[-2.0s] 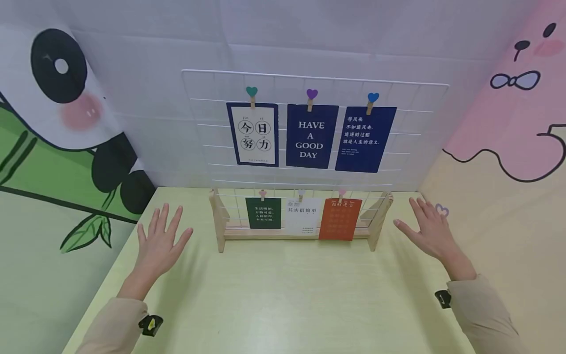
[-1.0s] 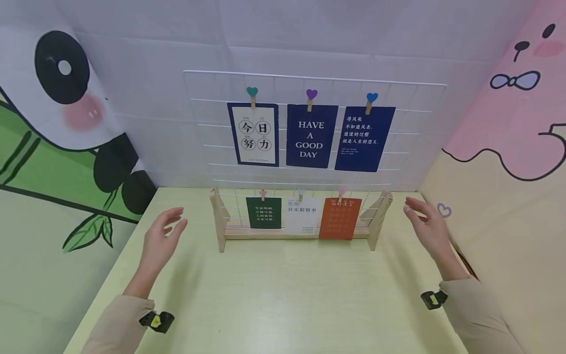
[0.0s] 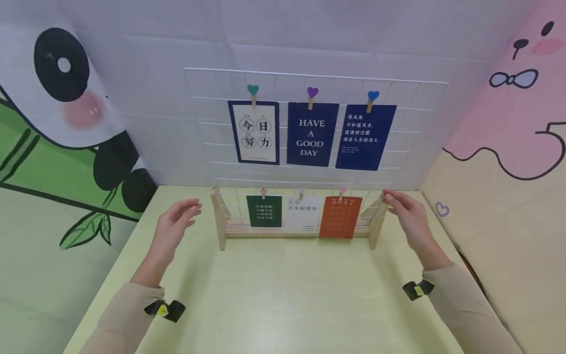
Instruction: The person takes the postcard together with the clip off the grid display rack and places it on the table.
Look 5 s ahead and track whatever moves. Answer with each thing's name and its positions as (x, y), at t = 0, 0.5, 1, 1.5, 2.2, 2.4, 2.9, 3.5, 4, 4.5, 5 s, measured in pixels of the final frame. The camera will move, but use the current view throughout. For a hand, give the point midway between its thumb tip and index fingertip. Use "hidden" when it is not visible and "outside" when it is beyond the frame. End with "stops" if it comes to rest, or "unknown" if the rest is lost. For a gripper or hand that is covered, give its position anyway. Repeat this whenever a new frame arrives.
left hand: (190, 202) (196, 199) (205, 196) (211, 190) (218, 179) (219, 176) (223, 172) (224, 163) (225, 154) (226, 152) (229, 152)
right hand: (377, 193) (362, 189) (348, 182) (334, 176) (319, 164) (316, 160) (307, 151) (292, 137) (277, 116) (263, 100) (251, 89)

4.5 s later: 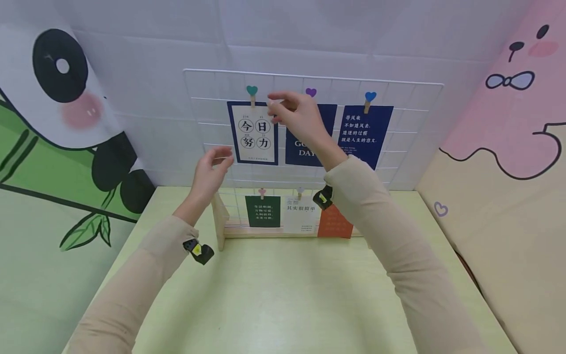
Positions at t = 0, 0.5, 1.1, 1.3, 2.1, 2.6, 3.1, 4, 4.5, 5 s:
white postcard with blue border: (254, 133) (254, 133) (253, 135) (253, 135) (253, 135) (253, 137) (252, 140) (247, 150) (246, 159) (251, 170)
green heart clip: (252, 94) (252, 95) (250, 94) (251, 95) (250, 94) (248, 89) (253, 93) (289, 118) (300, 133) (309, 148)
left hand: (225, 152) (228, 152) (229, 153) (229, 153) (230, 154) (230, 156) (228, 160) (223, 168) (222, 177) (227, 187)
right hand: (262, 101) (249, 90) (241, 87) (242, 89) (242, 87) (241, 83) (247, 89) (284, 112) (295, 128) (303, 143)

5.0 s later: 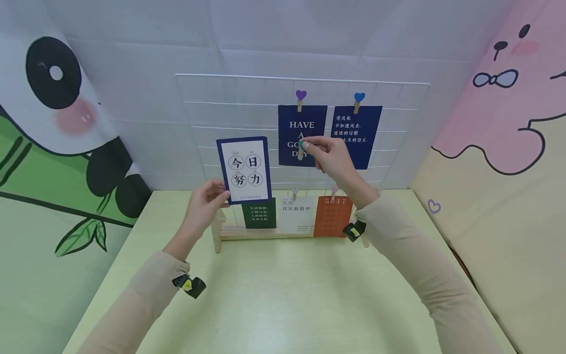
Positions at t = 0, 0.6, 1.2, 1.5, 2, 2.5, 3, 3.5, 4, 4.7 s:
white postcard with blue border: (245, 171) (248, 180) (243, 193) (241, 200) (231, 211) (222, 219) (210, 225) (200, 231) (189, 236) (174, 248)
green heart clip: (302, 148) (313, 165) (325, 184) (331, 193) (345, 201) (355, 207) (367, 216) (379, 219) (389, 225) (402, 234)
left hand: (222, 188) (225, 198) (219, 212) (217, 217) (209, 227) (200, 234) (188, 241) (177, 248) (166, 253) (151, 262)
right hand: (295, 144) (306, 161) (318, 180) (324, 188) (338, 196) (348, 202) (360, 210) (370, 215) (381, 219) (394, 229)

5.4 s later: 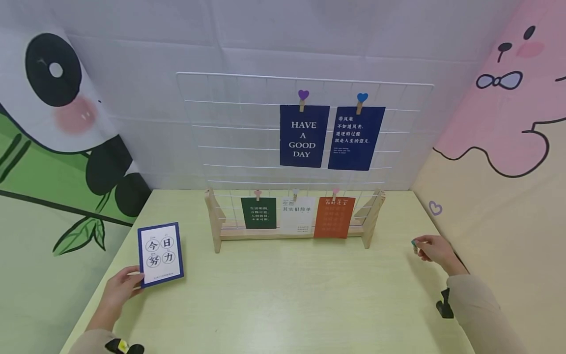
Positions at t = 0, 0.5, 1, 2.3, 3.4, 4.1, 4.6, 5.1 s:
white postcard with blue border: (161, 255) (159, 255) (155, 258) (153, 262) stops
green heart clip: (415, 246) (422, 246) (428, 247) (422, 260) stops
left hand: (138, 269) (134, 270) (128, 273) (122, 273) (137, 242) (153, 220) (165, 214) (173, 212)
right hand: (405, 242) (413, 244) (419, 245) (416, 258) (416, 243) (407, 225) (391, 214) (380, 211)

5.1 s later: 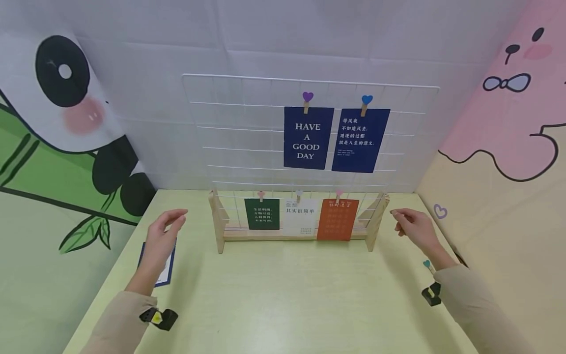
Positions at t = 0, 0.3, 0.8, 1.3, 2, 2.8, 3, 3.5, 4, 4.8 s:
right hand: (384, 213) (378, 212) (368, 211) (362, 208) (354, 200) (344, 196) (341, 194) (335, 189) (331, 178) (328, 157)

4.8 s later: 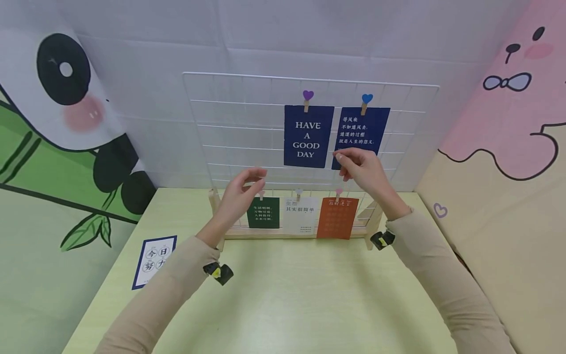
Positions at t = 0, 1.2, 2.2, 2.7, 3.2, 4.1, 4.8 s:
left hand: (257, 176) (268, 153) (276, 142) (279, 139) (280, 139) stops
right hand: (328, 156) (321, 127) (307, 99) (300, 96) (299, 95) (299, 95) (298, 89)

